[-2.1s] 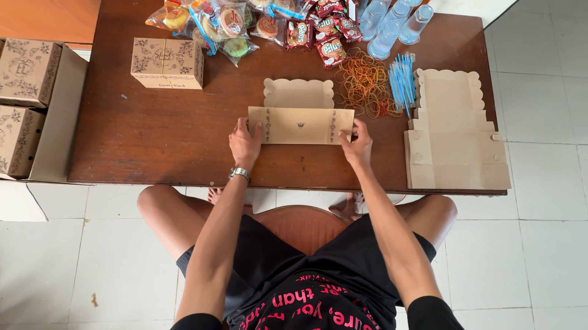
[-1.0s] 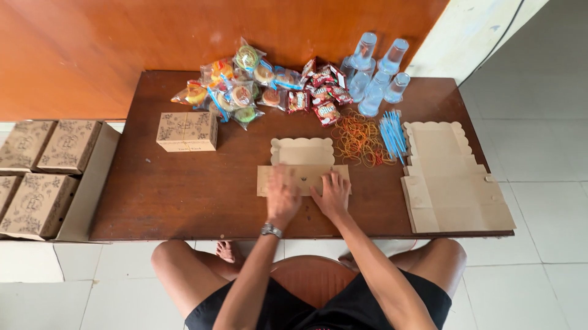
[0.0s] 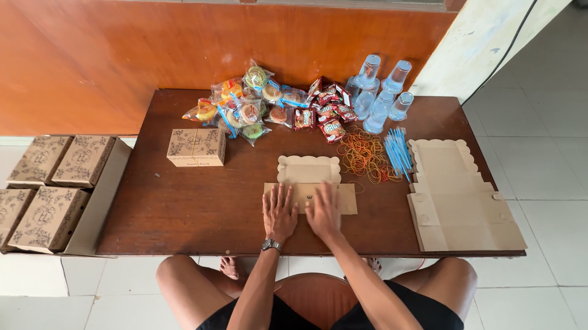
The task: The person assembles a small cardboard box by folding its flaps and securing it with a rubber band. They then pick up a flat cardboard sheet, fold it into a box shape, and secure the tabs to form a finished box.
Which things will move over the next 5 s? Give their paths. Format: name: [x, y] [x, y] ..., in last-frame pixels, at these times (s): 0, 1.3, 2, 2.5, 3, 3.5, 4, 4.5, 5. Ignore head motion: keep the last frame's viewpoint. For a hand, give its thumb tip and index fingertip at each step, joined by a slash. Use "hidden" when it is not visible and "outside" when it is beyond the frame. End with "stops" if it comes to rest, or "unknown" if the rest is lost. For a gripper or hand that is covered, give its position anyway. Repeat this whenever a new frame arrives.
flat brown cardboard box sheet with scalloped edge: [310, 189] [308, 190] [307, 190] [307, 189] [307, 193] [306, 194] [306, 211] stops
left hand: [296, 204]/[291, 186] [340, 208]/[337, 191] [280, 204]/[276, 187] [280, 204]/[275, 187] [286, 204]/[277, 186] [304, 209]/[304, 192] [312, 246]/[310, 228] [313, 246]/[310, 223] [311, 247]/[309, 223]
right hand: [306, 202]/[313, 189] [330, 219]/[330, 191] [294, 201]/[303, 183] [305, 202]/[314, 184] [318, 212]/[324, 186] [323, 202]/[328, 190] [323, 249]/[326, 229] [316, 194]/[313, 175] [317, 197]/[307, 159]

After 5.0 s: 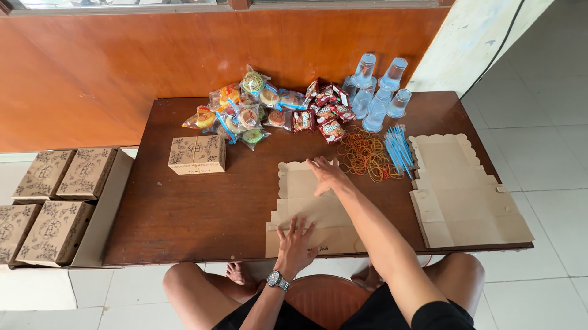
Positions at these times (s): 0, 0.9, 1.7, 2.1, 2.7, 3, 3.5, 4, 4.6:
left hand: [317, 247]/[314, 223] [318, 244]/[316, 221] [310, 191]/[310, 169] [305, 193]/[293, 172] [300, 196]/[294, 173] [304, 195]/[293, 173] [304, 194]/[292, 173] [327, 175]/[319, 161] [307, 181]/[298, 170]
right hand: [320, 197]/[308, 160] [318, 194]/[310, 170] [314, 193]/[311, 172] [313, 195]/[311, 172] [288, 185]/[294, 171] [305, 188]/[310, 170] [311, 189]/[328, 168] [322, 194]/[332, 167] [314, 189]/[331, 167]

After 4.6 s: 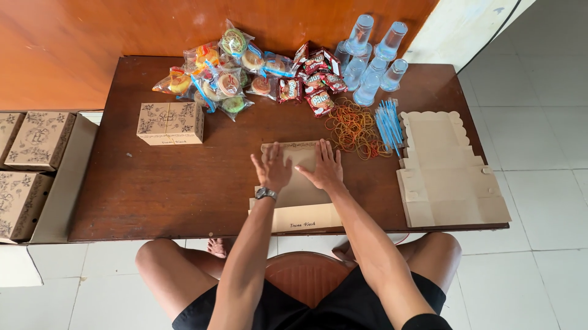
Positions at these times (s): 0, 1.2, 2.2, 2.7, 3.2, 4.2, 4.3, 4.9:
left hand: [291, 157]/[282, 145] [281, 166]/[266, 150] [313, 241]/[312, 220] [308, 240]/[312, 219] [316, 230]/[310, 206] [308, 218]/[309, 203] [303, 201]/[303, 201] [294, 173]/[283, 156]
right hand: [297, 166]/[317, 144] [309, 156]/[312, 143] [299, 145]/[299, 144] [300, 149]/[300, 138] [305, 138]/[304, 133] [302, 186]/[301, 184] stops

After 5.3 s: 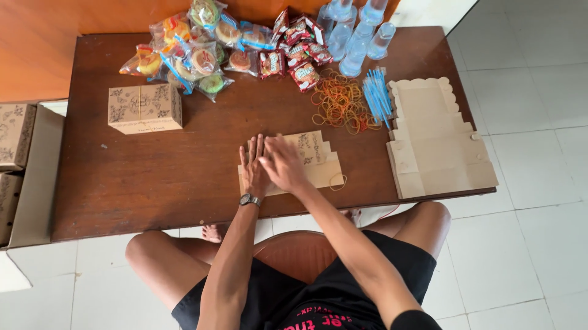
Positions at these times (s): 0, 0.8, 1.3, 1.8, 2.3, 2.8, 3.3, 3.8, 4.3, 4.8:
flat brown cardboard box sheet with scalloped edge: [288, 165] [290, 167] [287, 167] [288, 166] [286, 167] [286, 166] [289, 164] [284, 140] [284, 149] [288, 154]
left hand: [275, 163]/[268, 141] [280, 159]/[268, 139] [308, 149]/[296, 130] [306, 151]/[298, 134] [262, 160]/[254, 143] [264, 160]/[251, 140] [289, 184]/[281, 159] [280, 176]/[283, 174] [289, 190]/[286, 177] [289, 197]/[286, 179]
right hand: [259, 159]/[264, 142] [287, 150]/[295, 129] [303, 153]/[306, 131] [303, 153]/[306, 130] [299, 152]/[306, 131] [286, 172]/[282, 146] [295, 139]/[297, 143] [294, 104]/[284, 97] [293, 126]/[280, 121] [298, 175]/[287, 159]

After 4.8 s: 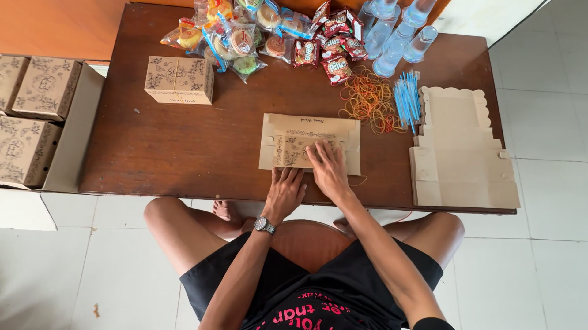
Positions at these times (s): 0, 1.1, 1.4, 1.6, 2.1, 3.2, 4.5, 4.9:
left hand: [304, 186]/[303, 168] [302, 138]/[290, 118] [299, 139]/[289, 120] [293, 143]/[289, 120] [297, 140]/[286, 119] [327, 134]/[319, 120] [265, 153]/[260, 136] [264, 154]/[260, 136]
right hand: [317, 166]/[308, 148] [302, 173]/[306, 153] [296, 152]/[303, 144] [280, 140]/[289, 123] [296, 136]/[306, 117] [323, 143]/[333, 120] [304, 181]/[304, 153] [316, 152]/[313, 142]

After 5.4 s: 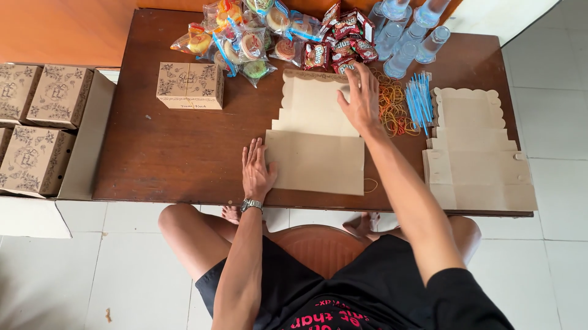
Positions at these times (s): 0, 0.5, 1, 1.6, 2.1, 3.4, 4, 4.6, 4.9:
single yellow rubber band: [368, 185] [370, 186] [371, 187] [382, 148] [383, 141] stops
left hand: [272, 165]/[267, 147] [271, 163]/[264, 158] [262, 160]/[263, 156] [332, 178]/[331, 161] [330, 178]/[331, 164] [331, 179]/[331, 171] stops
right hand: [340, 90]/[346, 70] [321, 127]/[327, 114] [367, 181]/[367, 173] [390, 145]/[389, 144] [355, 183]/[365, 177] [332, 195]/[335, 178] [333, 189]/[335, 171] [338, 205]/[336, 190] [340, 205]/[336, 197]

